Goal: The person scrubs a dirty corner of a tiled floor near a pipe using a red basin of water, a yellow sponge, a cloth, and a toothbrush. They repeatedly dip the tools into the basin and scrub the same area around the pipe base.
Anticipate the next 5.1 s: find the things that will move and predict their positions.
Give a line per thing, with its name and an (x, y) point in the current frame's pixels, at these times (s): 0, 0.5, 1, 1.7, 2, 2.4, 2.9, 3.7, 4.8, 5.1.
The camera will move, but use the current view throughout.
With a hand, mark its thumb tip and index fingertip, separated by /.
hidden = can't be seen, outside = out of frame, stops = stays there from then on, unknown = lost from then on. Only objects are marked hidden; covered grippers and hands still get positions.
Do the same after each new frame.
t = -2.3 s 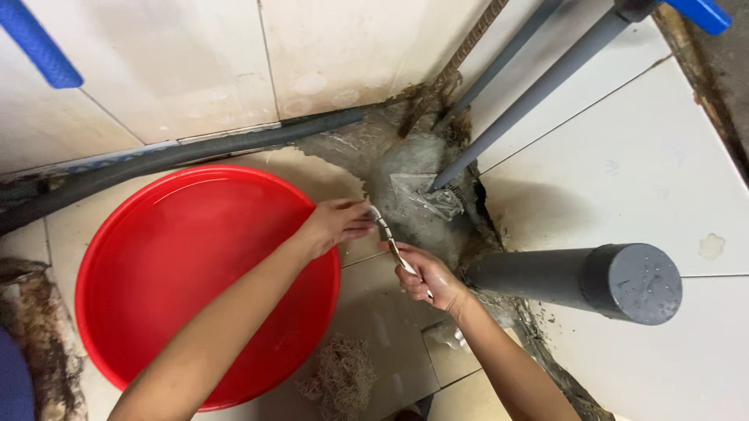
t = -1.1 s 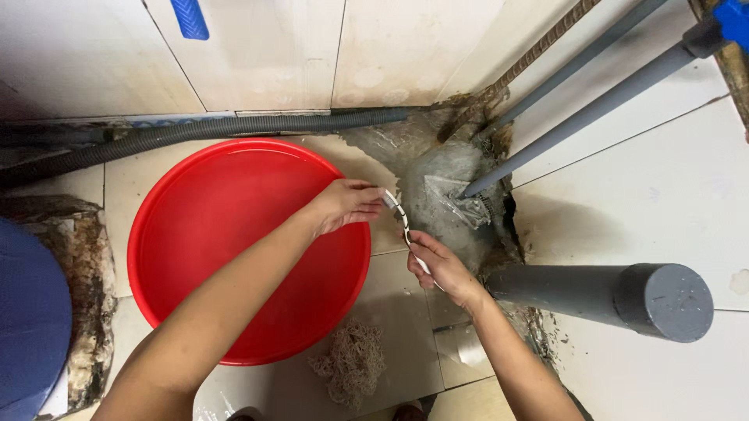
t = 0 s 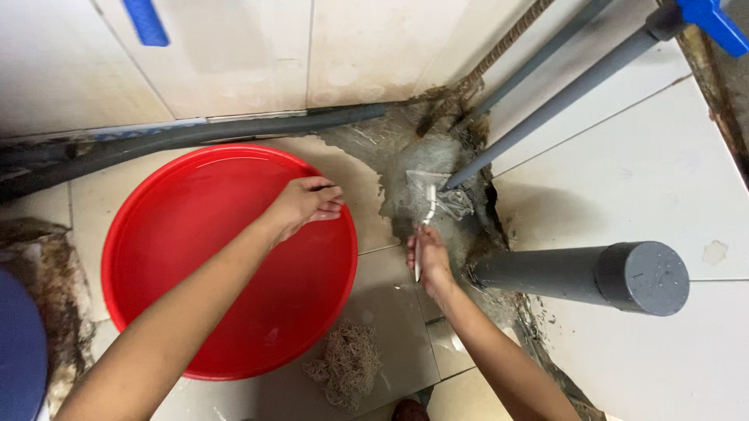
white toothbrush: (423, 229) (464, 193) (467, 193) (413, 212) (432, 210) (457, 195) (459, 221) (458, 210) (471, 204) (458, 217)
dark clump of debris: (324, 189) (350, 190) (365, 197) (384, 209) (401, 224) (390, 197) (379, 197) (383, 203) (375, 197) (375, 198)
left hand: (337, 190)/(339, 194) (357, 193)/(360, 197) (370, 198)/(373, 201) (385, 200)/(387, 207) (403, 208)/(405, 214) (394, 204)/(394, 204) (384, 205)/(387, 204) (382, 207)/(388, 208) (376, 201)/(379, 204) (381, 201)/(383, 205)
right hand: (421, 232)/(413, 230) (450, 191)/(456, 193) (454, 188)/(455, 187) (396, 222)/(394, 219) (416, 215)/(413, 212) (441, 218)/(437, 201) (446, 219)/(445, 217) (442, 209)/(440, 208) (463, 208)/(467, 212) (443, 218)/(442, 216)

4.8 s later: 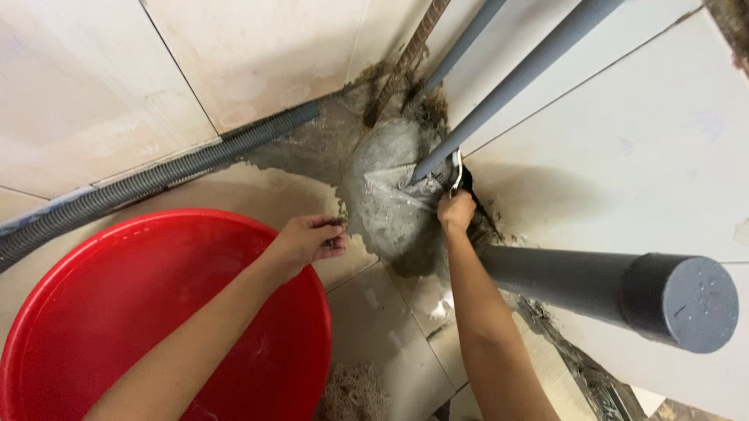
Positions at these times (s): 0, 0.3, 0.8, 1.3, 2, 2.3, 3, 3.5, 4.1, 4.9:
white toothbrush: (454, 188) (442, 216) (395, 239) (399, 254) (404, 243) (380, 240) (429, 209) (426, 246) (382, 261) (387, 252)
dark clump of debris: (336, 225) (336, 226) (356, 243) (359, 237) (362, 244) (361, 237) (339, 229) (341, 227) (348, 241) (352, 240)
left hand: (338, 229)/(344, 231) (344, 229)/(348, 231) (363, 245)/(364, 249) (359, 233)/(364, 234) (362, 246)/(364, 248) (361, 236)/(367, 236) (337, 227)/(345, 227) (337, 226)/(346, 225) (355, 233)/(357, 236) (357, 237)/(359, 240)
right hand: (446, 195)/(452, 198) (425, 220)/(423, 217) (380, 257)/(368, 247) (374, 265)/(370, 260) (378, 254)/(374, 244) (366, 254)/(361, 251) (429, 218)/(429, 208) (431, 243)/(414, 239) (389, 270)/(376, 260) (392, 265)/(381, 253)

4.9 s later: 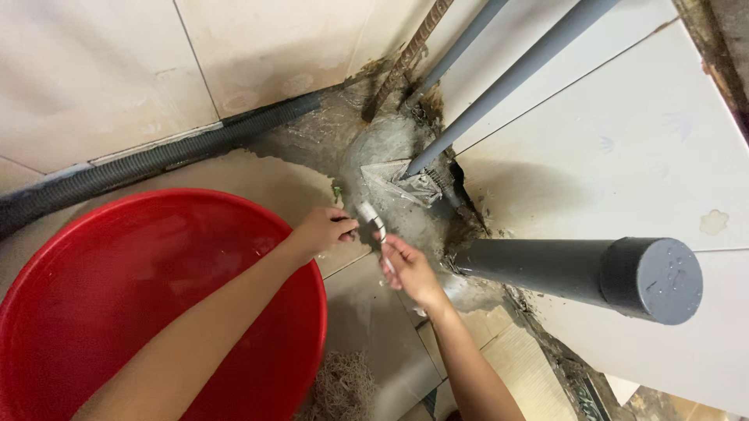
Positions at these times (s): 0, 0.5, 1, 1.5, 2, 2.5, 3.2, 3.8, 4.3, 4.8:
white toothbrush: (383, 239) (411, 178) (415, 177) (447, 185) (421, 177) (429, 183) (401, 216) (448, 218) (414, 191) (438, 200)
dark clump of debris: (349, 227) (341, 219) (339, 215) (342, 215) (339, 214) (338, 222) (363, 221) (334, 205) stops
left hand: (354, 223)/(355, 227) (348, 217)/(348, 219) (348, 217)/(349, 219) (348, 218)/(348, 220) (350, 217)/(352, 218) (348, 218)/(350, 217) (367, 231)/(371, 227) (338, 205)/(344, 205) stops
right hand: (387, 251)/(376, 240) (402, 185)/(408, 183) (405, 181)/(409, 182) (436, 181)/(438, 183) (410, 178)/(414, 179) (415, 175)/(419, 181) (374, 224)/(373, 227) (434, 222)/(431, 211) (414, 194)/(415, 188) (441, 211)/(441, 200)

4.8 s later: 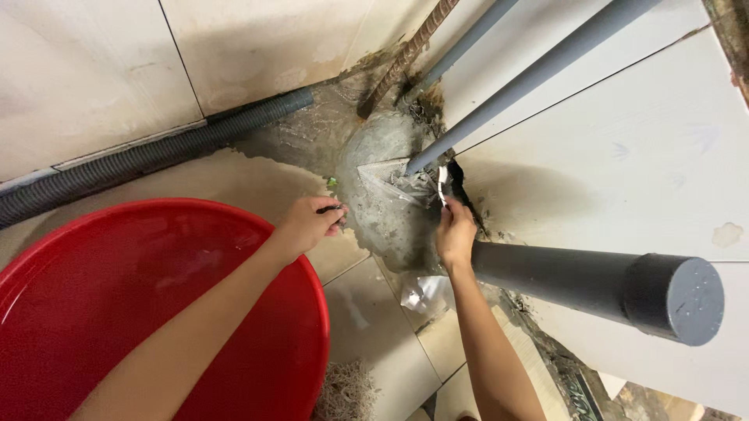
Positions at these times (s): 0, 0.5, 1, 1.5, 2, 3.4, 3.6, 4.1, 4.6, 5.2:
white toothbrush: (444, 200) (418, 201) (422, 175) (445, 172) (422, 225) (415, 203) (414, 209) (430, 175) (436, 190) (405, 253)
dark clump of debris: (334, 210) (332, 212) (338, 208) (334, 207) (371, 216) (337, 220) (336, 216) (338, 220) (337, 216) (347, 221)
left hand: (341, 212)/(346, 212) (338, 212)/(345, 211) (344, 209)/(350, 211) (340, 208)/(347, 210) (368, 203)/(377, 210) (339, 211)/(351, 214) (338, 209)/(350, 212) (342, 213)/(351, 214) (340, 211)/(350, 211) (381, 240)/(380, 241)
right hand: (446, 211)/(446, 200) (410, 195)/(411, 197) (409, 167)/(426, 174) (437, 161)/(436, 170) (398, 223)/(391, 228) (420, 191)/(415, 189) (419, 197)/(414, 195) (413, 171)/(416, 171) (424, 184)/(422, 185) (389, 259)/(383, 247)

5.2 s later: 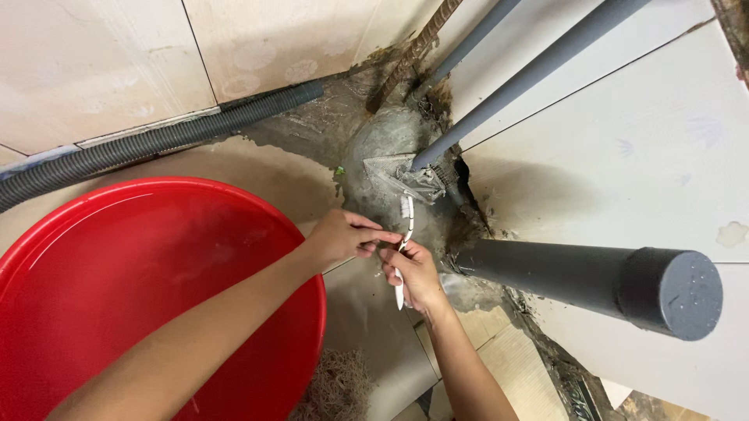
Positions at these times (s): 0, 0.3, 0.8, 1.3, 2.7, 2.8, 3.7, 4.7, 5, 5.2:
white toothbrush: (403, 248) (413, 262) (401, 273) (398, 268) (378, 233) (385, 234) (393, 185) (415, 142) (407, 140) (406, 145)
dark clump of debris: (346, 213) (351, 216) (371, 226) (365, 217) (365, 218) (354, 212) (328, 205) stops
left hand: (379, 234)/(378, 235) (361, 212)/(370, 211) (385, 232)/(379, 231) (380, 215)/(376, 221) (379, 224)/(380, 224) (368, 214)/(371, 218) (337, 195)/(342, 201) stops
right hand: (387, 253)/(381, 241) (403, 268)/(392, 257) (400, 272)/(388, 267) (400, 258)/(380, 259) (372, 241)/(369, 242) (373, 245)/(370, 240) (403, 199)/(402, 184) (407, 155)/(414, 144) (398, 152)/(408, 139) (403, 161)/(410, 141)

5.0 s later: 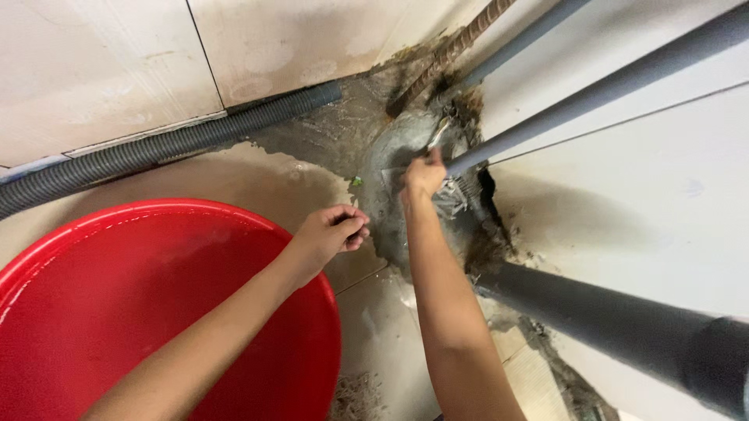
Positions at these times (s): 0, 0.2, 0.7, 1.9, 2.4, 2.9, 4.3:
white toothbrush: (431, 147) (430, 154) (439, 139) (416, 176) (367, 171) (357, 181) (411, 231)
dark clump of debris: (349, 226) (349, 228) (346, 224) (350, 219) (309, 202) (320, 220) (293, 281)
small green scrap: (356, 181) (356, 181) (356, 181) (356, 181) (347, 189) (336, 198) hidden
left hand: (358, 220)/(363, 225) (360, 220)/(364, 226) (355, 217)/(362, 222) (357, 213)/(364, 219) (311, 183)/(316, 185) (324, 198)/(326, 199) (301, 272)/(310, 265)
right hand: (420, 160)/(432, 147) (425, 171)/(434, 149) (436, 151)/(444, 135) (418, 184)/(412, 172) (367, 181)/(376, 176) (348, 201)/(344, 201) (410, 232)/(406, 226)

